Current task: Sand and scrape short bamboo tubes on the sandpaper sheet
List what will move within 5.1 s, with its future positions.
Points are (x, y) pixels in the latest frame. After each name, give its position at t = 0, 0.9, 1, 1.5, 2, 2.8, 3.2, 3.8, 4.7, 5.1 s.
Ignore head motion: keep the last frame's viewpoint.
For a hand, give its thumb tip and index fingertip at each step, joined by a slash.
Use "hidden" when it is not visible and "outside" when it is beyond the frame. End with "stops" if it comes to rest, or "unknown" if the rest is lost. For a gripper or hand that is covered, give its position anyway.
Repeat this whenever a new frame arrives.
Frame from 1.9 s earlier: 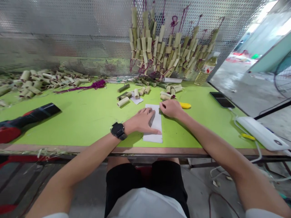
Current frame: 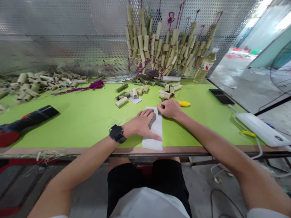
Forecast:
short green bamboo tube: (161, 112) (162, 107) (162, 109) (162, 109) (163, 108) (163, 106) (165, 104) (163, 112) stops
left hand: (162, 141)/(157, 116) (163, 138)/(157, 114) (163, 138)/(157, 114) (163, 137)/(157, 113) (163, 137)/(156, 113) (163, 137)/(156, 113) (163, 138)/(157, 114) (162, 117)/(152, 117) (160, 113)/(155, 111) (157, 108)/(156, 109)
right hand: (157, 104)/(162, 111) (159, 101)/(163, 109) (158, 102)/(163, 109) (158, 102)/(163, 108) (160, 102)/(164, 109) (160, 100)/(164, 107) (165, 96)/(168, 105) (155, 97)/(162, 112) (155, 97)/(159, 114) (156, 97)/(158, 111)

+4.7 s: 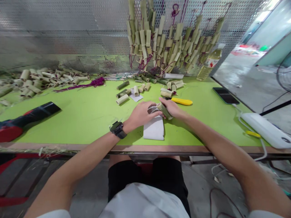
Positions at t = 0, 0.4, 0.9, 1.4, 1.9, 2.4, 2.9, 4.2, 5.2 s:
short green bamboo tube: (165, 111) (165, 111) (165, 109) (165, 109) (164, 110) (164, 110) (169, 105) (164, 104) (163, 108)
left hand: (161, 111)/(156, 109) (159, 107)/(157, 107) (156, 106)/(156, 110) (152, 100)/(151, 107) (158, 108)/(158, 108) (158, 107)/(158, 110) (158, 111)/(158, 114) (160, 122)/(155, 110) (163, 125)/(154, 114)
right hand: (157, 95)/(160, 113) (158, 95)/(160, 110) (158, 94)/(160, 110) (161, 96)/(162, 107) (160, 96)/(160, 108) (160, 95)/(161, 108) (166, 91)/(166, 100) (160, 94)/(167, 105) (159, 100)/(163, 108)

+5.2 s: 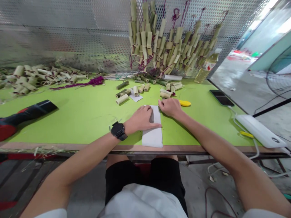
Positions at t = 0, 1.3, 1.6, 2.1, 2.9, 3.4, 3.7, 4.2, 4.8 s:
left hand: (163, 125)/(153, 115) (163, 127)/(154, 115) (163, 127)/(154, 115) (163, 127)/(153, 115) (163, 128)/(156, 111) (163, 128)/(155, 103) (163, 128)/(155, 103) stops

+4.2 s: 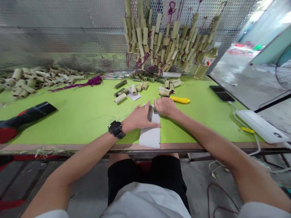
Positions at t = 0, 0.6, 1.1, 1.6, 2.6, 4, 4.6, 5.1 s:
short green bamboo tube: (157, 110) (161, 106) (157, 111) (164, 109) (158, 111) (165, 107) (160, 107) (163, 104)
left hand: (162, 125)/(152, 102) (162, 125)/(152, 103) (162, 126)/(153, 104) (162, 126)/(153, 104) (162, 126)/(153, 104) (162, 128)/(156, 109) (161, 127)/(154, 112) (162, 128)/(155, 111)
right hand: (156, 100)/(159, 108) (158, 97)/(161, 106) (154, 101)/(159, 109) (158, 99)/(162, 108) (155, 100)/(159, 109) (162, 97)/(166, 106) (159, 96)/(162, 106) (161, 95)/(164, 105)

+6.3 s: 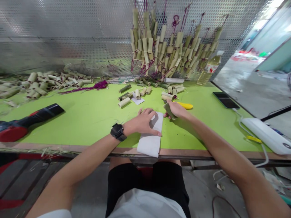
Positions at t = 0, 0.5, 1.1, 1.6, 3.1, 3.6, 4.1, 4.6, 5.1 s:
short green bamboo tube: (170, 111) (170, 112) (169, 110) (168, 111) (163, 115) (163, 116) (164, 114) (163, 113) (164, 110)
right hand: (166, 100)/(164, 109) (165, 99)/(163, 109) (165, 97)/(161, 104) (163, 97)/(162, 107) (159, 106)/(162, 113) (158, 108)/(162, 114) (160, 106)/(163, 113) (161, 105)/(163, 111) (162, 103)/(164, 109)

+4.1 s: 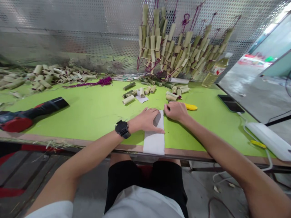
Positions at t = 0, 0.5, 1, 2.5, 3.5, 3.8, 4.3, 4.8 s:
short green bamboo tube: (167, 114) (166, 113) (167, 110) (169, 112) (166, 112) (163, 115) (162, 118) (160, 118)
left hand: (166, 134)/(160, 119) (165, 136)/(160, 119) (166, 133)/(159, 119) (165, 134)/(160, 115) (165, 134)/(160, 103) stops
right hand: (163, 106)/(167, 113) (164, 105)/(167, 111) (166, 103)/(167, 109) (168, 96)/(166, 114) (163, 103)/(165, 111) (160, 108)/(163, 114) (158, 112)/(161, 119) (157, 111)/(160, 117)

